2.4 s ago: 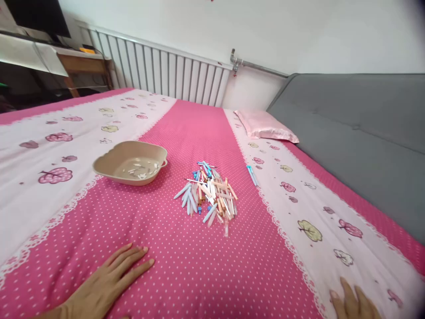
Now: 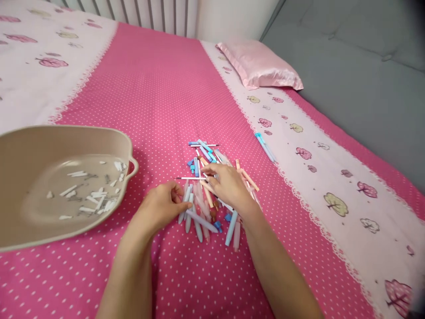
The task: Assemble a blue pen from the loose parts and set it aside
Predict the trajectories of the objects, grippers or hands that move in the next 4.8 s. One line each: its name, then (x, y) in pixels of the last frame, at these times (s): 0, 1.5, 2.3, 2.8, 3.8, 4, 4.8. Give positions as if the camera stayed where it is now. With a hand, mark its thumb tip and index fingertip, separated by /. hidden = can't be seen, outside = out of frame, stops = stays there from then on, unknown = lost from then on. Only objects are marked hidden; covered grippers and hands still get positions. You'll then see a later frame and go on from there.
pale blue lower pen barrel: (185, 202) (204, 181) (206, 182) (210, 181) (214, 179) (204, 178) (198, 175)
white ink refill: (193, 178) (254, 161) (251, 167) (246, 171) (224, 171) hidden hidden
left hand: (190, 203)/(182, 199) (206, 183)/(207, 175) (209, 184)/(212, 176) (211, 186)/(216, 177) (215, 185)/(218, 171) (207, 183)/(207, 173) (202, 182)/(199, 170)
right hand: (210, 178)/(200, 172) (272, 154)/(269, 154) (266, 160)/(264, 161) (261, 163)/(258, 164) (235, 163)/(220, 151) (252, 159)/(250, 146) (231, 173)/(229, 166)

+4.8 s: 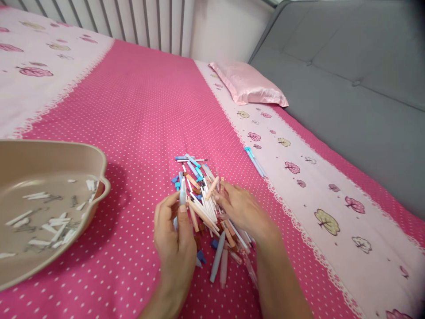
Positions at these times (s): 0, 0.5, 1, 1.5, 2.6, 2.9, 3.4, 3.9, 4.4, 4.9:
right hand: (219, 193)/(218, 185) (212, 199)/(207, 181) (222, 189)/(218, 177) (228, 187)/(225, 178) (204, 195)/(195, 186) (203, 195)/(195, 187) (213, 194)/(207, 192) (222, 190)/(218, 188) (206, 190)/(202, 178) (208, 190)/(200, 187)

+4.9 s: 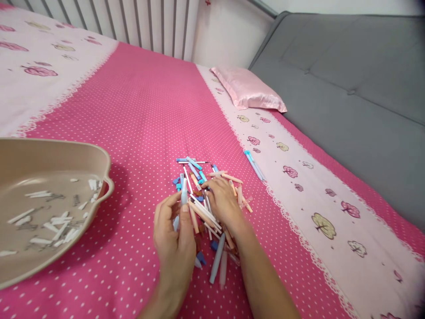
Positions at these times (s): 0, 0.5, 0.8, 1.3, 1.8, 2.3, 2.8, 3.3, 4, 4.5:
pale blue lower pen barrel: (184, 197) (185, 197) (185, 197) (193, 200) (195, 200) (197, 203) (200, 203) stops
blue upper pen barrel: (203, 177) (210, 176) (213, 176) (220, 187) (224, 182) (234, 170) (231, 169) (222, 173) (213, 179) (212, 182)
left hand: (186, 207)/(184, 195) (186, 207)/(184, 195) (187, 206)/(185, 195) (194, 207)/(193, 195) (198, 209)/(197, 195) (198, 210)/(199, 196) (202, 211)/(204, 197) (203, 211)/(206, 199) (201, 212)/(204, 197) (202, 212)/(205, 196)
right hand: (209, 191)/(201, 188) (214, 185)/(209, 179) (216, 178)/(216, 173) (222, 175)/(217, 167) (221, 187)/(214, 174) (229, 173)/(221, 170) (229, 179)/(238, 146) (223, 181)/(227, 152) (214, 187)/(219, 154) (210, 194)/(211, 160)

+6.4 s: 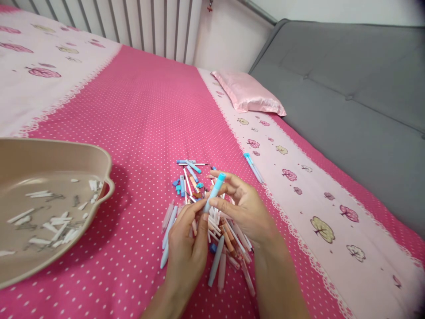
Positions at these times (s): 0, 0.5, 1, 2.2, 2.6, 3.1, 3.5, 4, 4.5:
pale blue lower pen barrel: (206, 209) (206, 209) (206, 209) (218, 237) (220, 242) (219, 234) (217, 236) (214, 231) (214, 232)
blue upper pen barrel: (216, 187) (215, 186) (214, 186) (216, 191) (216, 193) (218, 193) (212, 194) (211, 197) (218, 200)
left hand: (208, 215)/(211, 202) (206, 213)/(209, 201) (207, 215)/(208, 201) (219, 218)/(234, 222) (219, 222)/(236, 237) (223, 220)/(236, 230) (228, 225)/(232, 230) (227, 223)/(221, 229) (226, 225)/(224, 228)
right hand: (211, 198)/(212, 173) (217, 191)/(209, 170) (211, 199)/(209, 178) (219, 204)/(213, 188) (219, 207)/(202, 185) (217, 209)/(205, 191) (210, 211)/(199, 192) (215, 184)/(208, 175) (204, 194)/(195, 191)

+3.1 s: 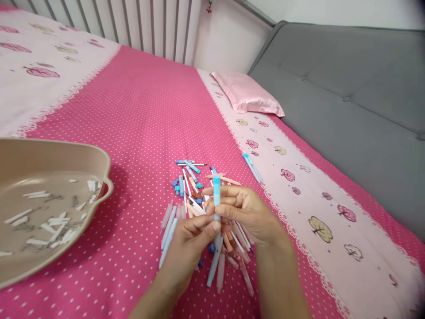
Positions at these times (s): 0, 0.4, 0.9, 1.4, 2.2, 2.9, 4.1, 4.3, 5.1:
pale blue lower pen barrel: (218, 234) (216, 236) (213, 231) (213, 232) (214, 227) stops
blue upper pen barrel: (217, 193) (211, 194) (210, 197) (216, 200) (227, 204) (230, 205) (234, 208) (234, 208) (235, 205)
small turquoise pen cap: hidden hidden hidden (198, 192) (243, 181) (247, 189) (254, 196) (254, 197) (249, 192)
left hand: (222, 220)/(235, 229) (226, 225)/(231, 229) (226, 223)/(220, 229) (225, 225)/(222, 228) (221, 224)/(221, 220) stops
right hand: (215, 209)/(204, 191) (209, 211)/(197, 192) (214, 185)/(207, 175) (203, 194)/(194, 191) (252, 182)/(242, 179) (258, 189)/(247, 185) (264, 197)/(253, 192) (262, 197)/(248, 190) (254, 194)/(244, 185)

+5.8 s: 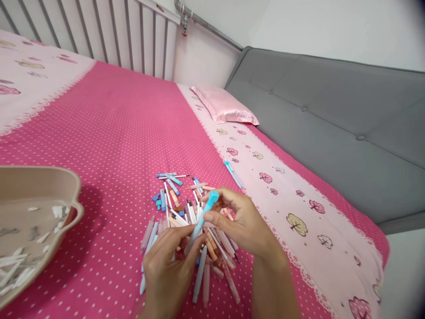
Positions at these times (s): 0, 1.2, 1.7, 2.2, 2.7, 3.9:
pale blue lower pen barrel: (193, 237) (188, 235) (197, 230) (198, 227) (200, 229) (185, 227)
blue upper pen barrel: (207, 208) (198, 205) (206, 200) (203, 200) (207, 204) (185, 196)
small turquoise pen cap: (214, 196) (203, 192) (211, 186) (206, 186) (212, 190) (186, 180)
left hand: (202, 238)/(198, 230) (198, 234)/(190, 227) (197, 233)/(194, 214) (199, 233)/(198, 223) (200, 236)/(201, 226) (186, 224)/(188, 213)
right hand: (204, 215)/(202, 204) (190, 222)/(197, 219) (198, 212)/(203, 213) (202, 204)/(202, 192) (213, 190)/(210, 191) (190, 220)/(188, 209)

